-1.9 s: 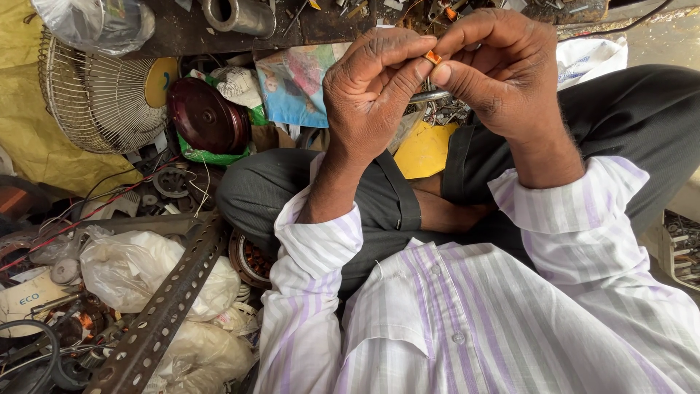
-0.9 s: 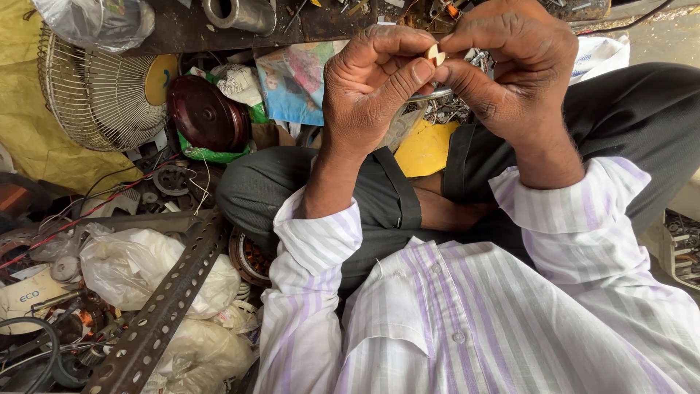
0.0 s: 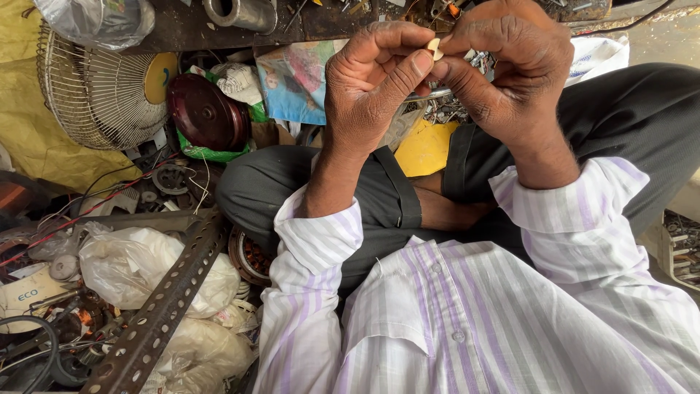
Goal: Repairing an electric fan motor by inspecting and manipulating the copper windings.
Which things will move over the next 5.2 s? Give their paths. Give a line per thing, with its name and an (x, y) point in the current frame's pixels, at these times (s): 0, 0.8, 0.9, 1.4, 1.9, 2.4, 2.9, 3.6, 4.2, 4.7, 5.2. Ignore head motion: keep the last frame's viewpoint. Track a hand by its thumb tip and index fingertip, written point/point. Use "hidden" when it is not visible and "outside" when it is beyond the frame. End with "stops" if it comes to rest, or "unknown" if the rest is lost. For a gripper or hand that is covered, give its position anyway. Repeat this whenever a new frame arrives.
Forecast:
small orange and beige plastic part: (435, 49) (432, 44) (432, 46) (428, 45) (431, 44) (435, 40) (439, 37) (439, 37) (436, 49) (428, 35) (435, 41)
left hand: (420, 63)/(421, 44) (421, 63)/(419, 43) (421, 64)/(419, 46) (422, 62)/(417, 45) (421, 53)/(421, 37) (426, 55)/(429, 26) (434, 49)/(433, 25) (436, 48)/(438, 16) (444, 55)/(430, 35) (434, 50)/(429, 32) (416, 43)/(432, 40)
right hand: (432, 67)/(448, 47) (427, 65)/(442, 49) (427, 65)/(445, 51) (427, 65)/(441, 42) (432, 56)/(441, 42) (438, 53)/(443, 43) (446, 42)/(440, 36) (443, 45)/(438, 33) (447, 40)/(442, 42) (440, 42)/(443, 27) (428, 51)/(430, 25)

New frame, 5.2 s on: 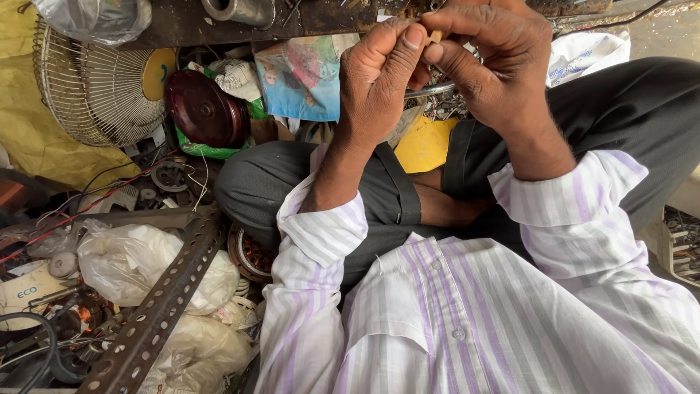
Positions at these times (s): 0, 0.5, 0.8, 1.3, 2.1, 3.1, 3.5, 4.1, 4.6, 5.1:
small orange and beige plastic part: (434, 36) (435, 38) (435, 39) (436, 34) (444, 25) hidden hidden hidden (448, 21) (439, 25)
left hand: (414, 38)/(431, 36) (426, 50)/(432, 43) (422, 47)/(433, 35) (421, 40)/(432, 35) (422, 37)/(433, 21) (423, 38)/(435, 22) (426, 37)/(439, 22) (437, 36)/(446, 13) (432, 39)/(437, 16) (430, 38)/(432, 14)
right hand: (428, 46)/(429, 19) (423, 50)/(429, 31) (428, 49)/(433, 31) (434, 44)/(437, 23) (437, 33)/(442, 17) (428, 36)/(435, 19) (432, 37)/(437, 22) (442, 34)/(443, 29) (444, 35)/(443, 28) (440, 36)/(437, 24)

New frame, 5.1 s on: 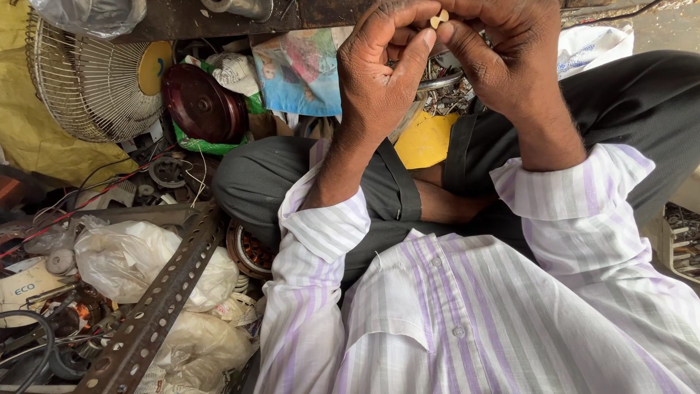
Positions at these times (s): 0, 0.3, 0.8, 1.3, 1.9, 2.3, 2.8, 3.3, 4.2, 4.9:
right hand: (440, 29)/(438, 18) (439, 30)/(437, 18) (431, 36)/(436, 23) (431, 35)/(438, 22) (434, 34)/(442, 23) (437, 31)/(436, 19) (436, 36)/(440, 25) (448, 27)/(441, 17) (450, 28)/(445, 24) (446, 24)/(446, 34)

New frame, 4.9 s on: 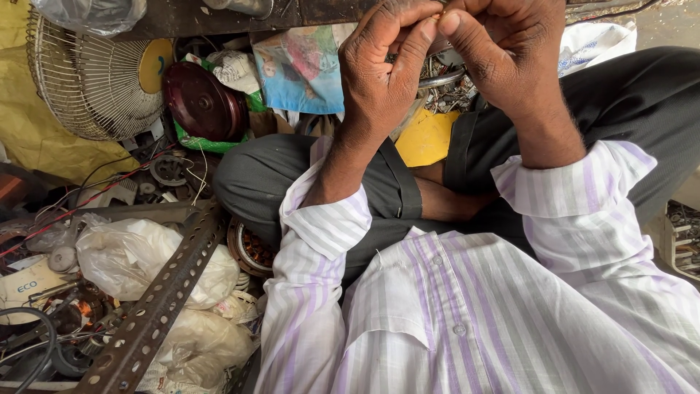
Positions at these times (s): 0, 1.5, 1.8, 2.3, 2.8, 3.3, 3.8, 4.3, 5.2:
small orange and beige plastic part: (440, 14) (441, 15) (437, 17) (449, 10) (447, 13) (445, 15) (441, 34) (435, 39) (437, 32)
left hand: (431, 25)/(435, 7) (433, 33)/(434, 13) (427, 25)/(429, 5) (430, 31)/(444, 10) (439, 34)/(441, 12) (437, 35)/(437, 20) (438, 50)/(431, 41) (436, 53)/(425, 47) (443, 51)/(427, 54)
right hand: (444, 21)/(444, 31) (452, 22)/(457, 21) (447, 28)/(452, 27) (452, 27)/(463, 13) (444, 31)/(456, 21) (444, 31)/(449, 24) (446, 42)/(445, 26) (438, 51)/(438, 32) (451, 44)/(449, 30)

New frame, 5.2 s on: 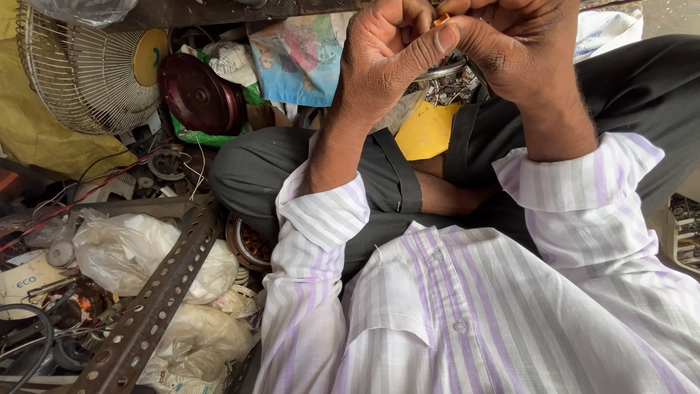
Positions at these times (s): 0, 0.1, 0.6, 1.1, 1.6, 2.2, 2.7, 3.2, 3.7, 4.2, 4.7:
small orange and beige plastic part: (441, 20) (439, 19) (440, 11) (441, 4) (441, 6) (436, 4) (437, 3) stops
left hand: (446, 40)/(430, 43) (447, 35)/(430, 40) (434, 22)/(426, 21) (433, 20)/(428, 7) (426, 14)/outside (431, 9)/outside (427, 7)/outside (433, 9)/outside (435, 12)/outside (439, 17)/(439, 2) (436, 19)/outside
right hand: (455, 32)/(453, 18) (453, 30)/(452, 14) (445, 28)/(446, 15) (451, 17)/(447, 13) (450, 18)/(452, 11) (444, 27)/(449, 16) (443, 23)/(448, 12) (458, 11)/(457, 8) (460, 4)/(455, 8) (465, 9)/(462, 10) (459, 14)/(456, 14)

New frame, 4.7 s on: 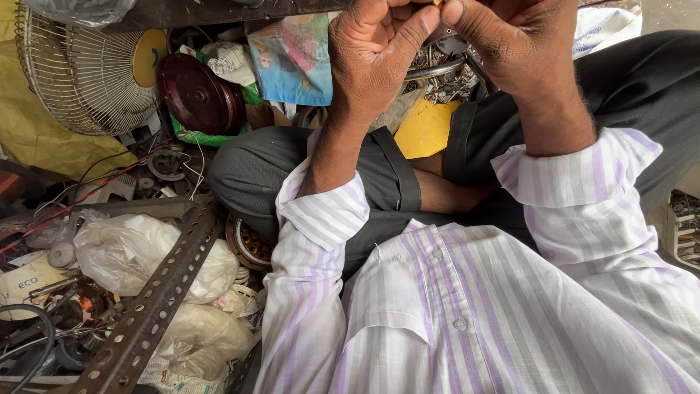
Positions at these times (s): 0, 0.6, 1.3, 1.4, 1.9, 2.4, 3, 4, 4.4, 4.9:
left hand: (431, 18)/outside (442, 19)/(440, 3) (441, 18)/(440, 3) (441, 17)/(440, 2) (441, 17)/(439, 4) (432, 11)/(430, 2) (426, 5)/(421, 7) stops

